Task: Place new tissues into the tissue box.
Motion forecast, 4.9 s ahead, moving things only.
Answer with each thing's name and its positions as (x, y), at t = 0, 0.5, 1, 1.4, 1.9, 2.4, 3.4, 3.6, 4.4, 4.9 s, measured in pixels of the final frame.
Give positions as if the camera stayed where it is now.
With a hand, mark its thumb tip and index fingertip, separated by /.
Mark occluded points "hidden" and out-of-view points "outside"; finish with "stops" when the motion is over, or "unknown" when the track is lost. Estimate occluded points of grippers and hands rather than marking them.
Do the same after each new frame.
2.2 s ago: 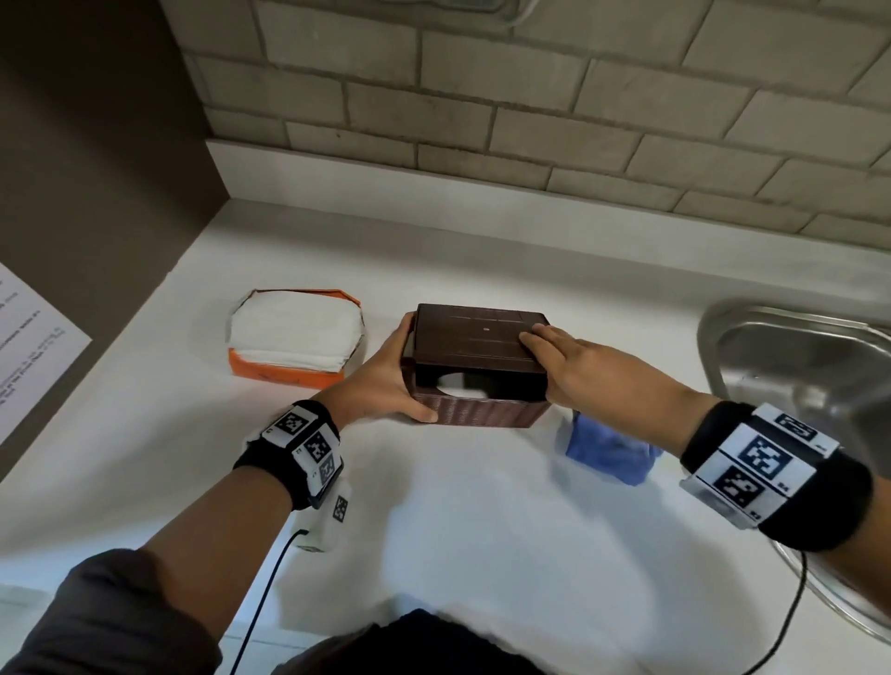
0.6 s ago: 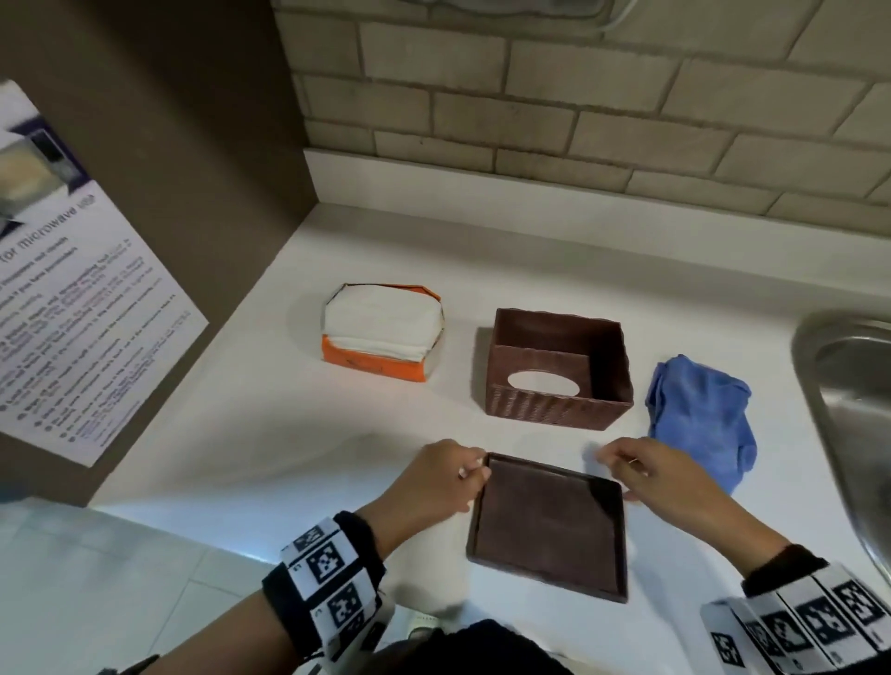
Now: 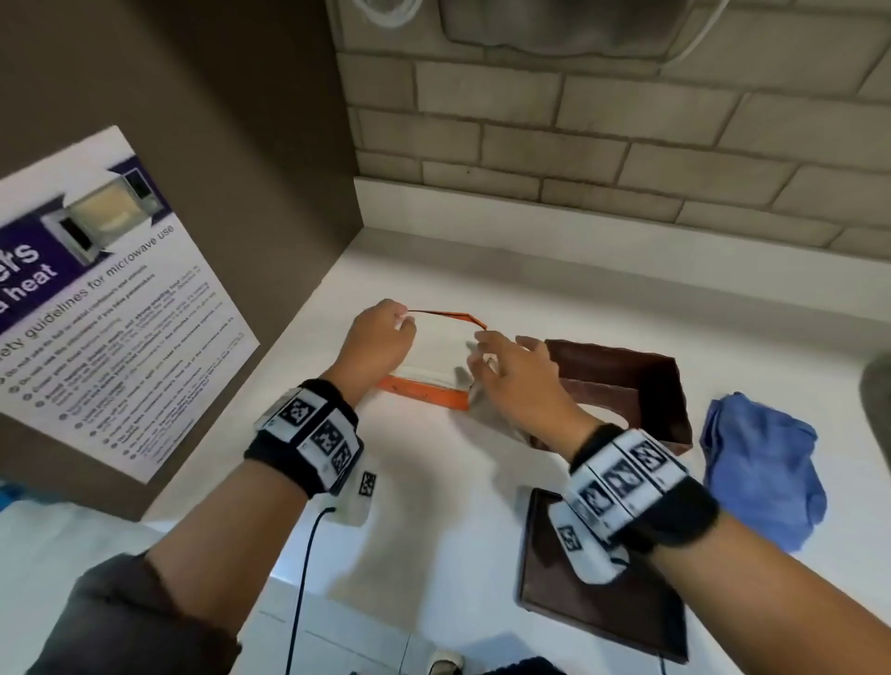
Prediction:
thick stack of white tissues: (437, 348) (435, 351) (431, 357) (429, 357) (419, 354) (419, 333) (460, 278) (555, 288) (642, 382) (631, 385)
left hand: (407, 318)/(406, 314) (418, 337)/(381, 330) (410, 344)/(380, 330) (420, 341)/(393, 333) (384, 279)/(386, 320) (412, 318)/(369, 290) (426, 246)/(389, 229) (505, 267)/(461, 227) (568, 376)/(589, 358) (565, 413)/(576, 369)
right hand: (475, 354)/(471, 348) (448, 354)/(465, 372) (430, 366)/(454, 367) (433, 331)/(457, 352) (438, 369)/(436, 349) (436, 329)/(426, 321) (496, 272)/(487, 264) (602, 264)/(604, 254) (651, 376)/(669, 362) (642, 393)/(646, 366)

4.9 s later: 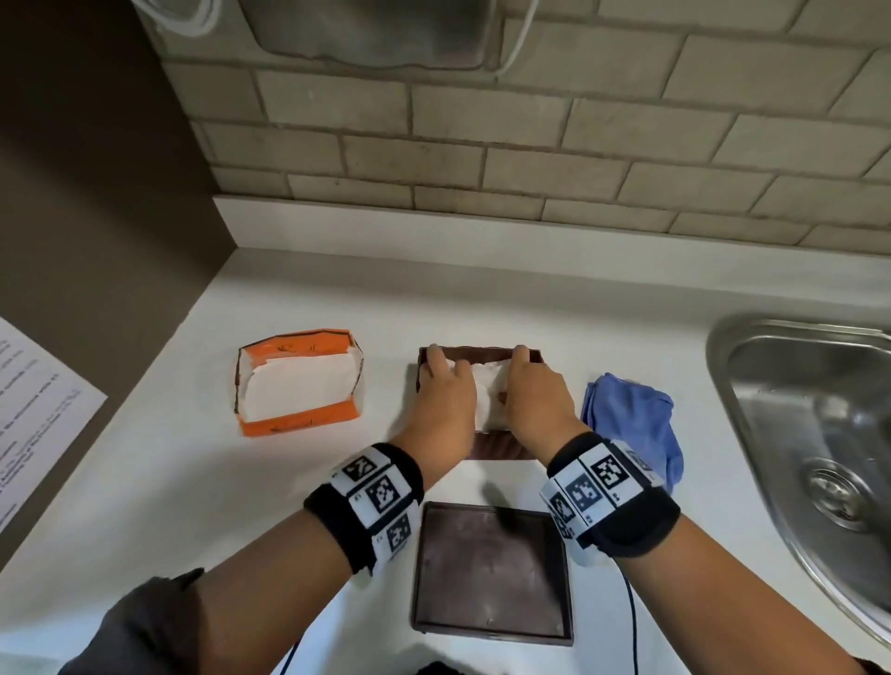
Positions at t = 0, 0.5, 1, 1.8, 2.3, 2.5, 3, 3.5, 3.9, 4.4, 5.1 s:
thick stack of white tissues: (487, 391) (488, 395) (485, 395) (461, 397) (461, 397) (461, 397) (461, 397) (461, 397) (461, 397) (461, 397) hidden
thinner stack of white tissues: (298, 385) (298, 385) (298, 385) (323, 379) (309, 381) (311, 378) (296, 367) (270, 326) (347, 298) (458, 325) (485, 390)
left hand: (448, 422)/(457, 375) (453, 424)/(463, 377) (463, 391)/(473, 359) (317, 404)/(295, 369) (313, 407)/(315, 367) (310, 401)/(302, 351) (287, 395)/(294, 353) (267, 360)/(275, 302) (318, 277)/(270, 200) (418, 302)/(371, 269) (456, 392)/(455, 355)
right hand: (516, 391)/(519, 364) (510, 410)/(483, 365) (499, 420)/(496, 363) (314, 416)/(321, 415) (336, 390)/(344, 355) (326, 396)/(353, 362) (313, 389)/(346, 364) (278, 349)/(321, 293) (390, 285)/(394, 267) (504, 311)/(519, 304) (540, 392)/(527, 363)

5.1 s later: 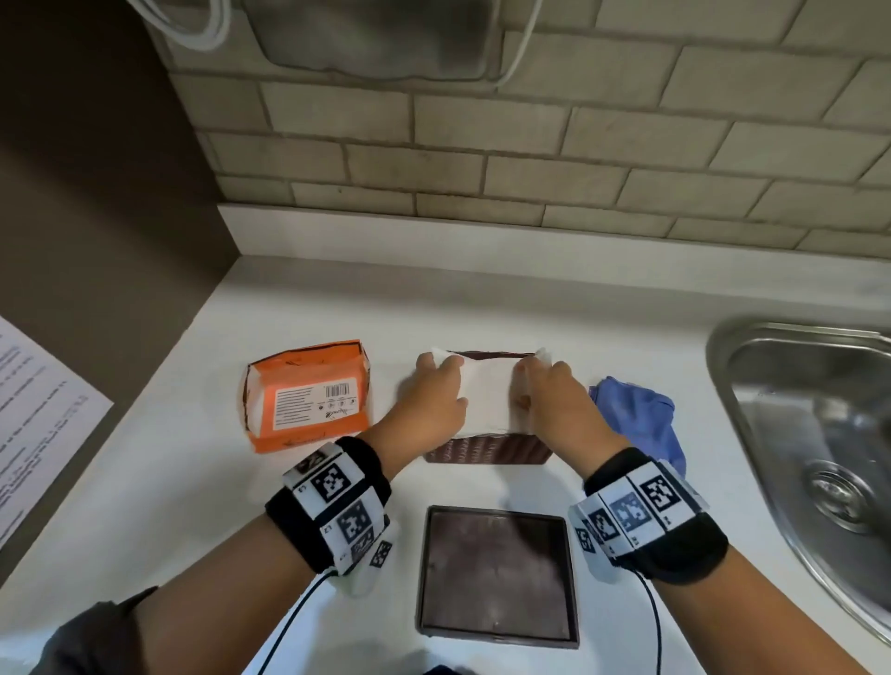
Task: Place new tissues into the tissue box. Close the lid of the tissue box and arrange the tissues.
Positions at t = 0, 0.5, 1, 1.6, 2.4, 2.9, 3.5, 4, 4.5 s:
flat brown tissue box lid: (498, 575) (498, 575) (498, 575) (498, 575) (497, 572) (482, 574) (548, 450) (516, 373) (495, 387)
left hand: (460, 396)/(458, 359) (421, 411)/(471, 366) (460, 408)/(478, 389) (483, 411)/(482, 372) (418, 505)/(410, 513) (419, 538)/(411, 523) (452, 434)/(462, 416) (446, 363)/(458, 364) (429, 379)/(425, 397)
right hand: (543, 396)/(530, 367) (558, 402)/(523, 367) (561, 412)/(523, 385) (552, 417)/(541, 407) (556, 549)/(581, 568) (542, 552)/(565, 579) (613, 439)/(562, 472) (562, 384)/(562, 357) (536, 381)/(560, 397)

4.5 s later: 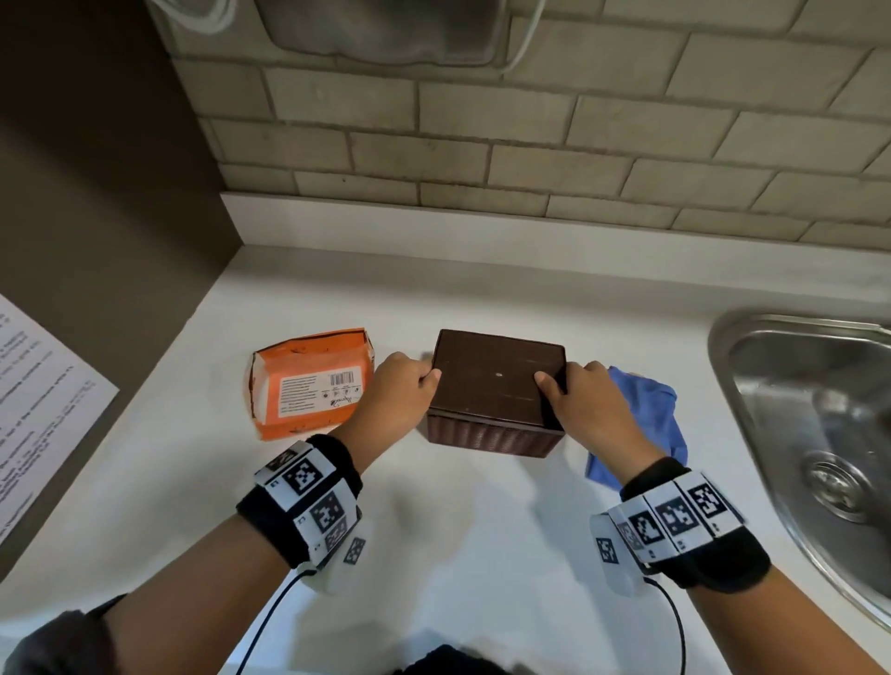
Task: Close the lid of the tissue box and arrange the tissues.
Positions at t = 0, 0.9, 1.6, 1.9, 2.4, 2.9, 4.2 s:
flat brown tissue box lid: (498, 376) (501, 372) (497, 388) (498, 413) hidden hidden hidden
brown woven tissue box: (496, 411) (496, 411) (503, 410) (507, 421) (555, 439) (518, 424) (489, 402)
thick stack of white tissues: hidden hidden hidden hidden hidden (512, 386) (491, 377)
left hand: (434, 367)/(429, 385) (460, 342)/(439, 310) (466, 355)/(466, 366) (487, 370)/(475, 372) (512, 483)/(480, 341) (457, 395)/(462, 352) (438, 352)/(446, 340)
right hand: (540, 370)/(564, 385) (535, 338)/(547, 350) (520, 364)/(521, 370) (519, 379)/(542, 348) (600, 335)/(559, 394) (562, 374)/(543, 361) (534, 363)/(524, 354)

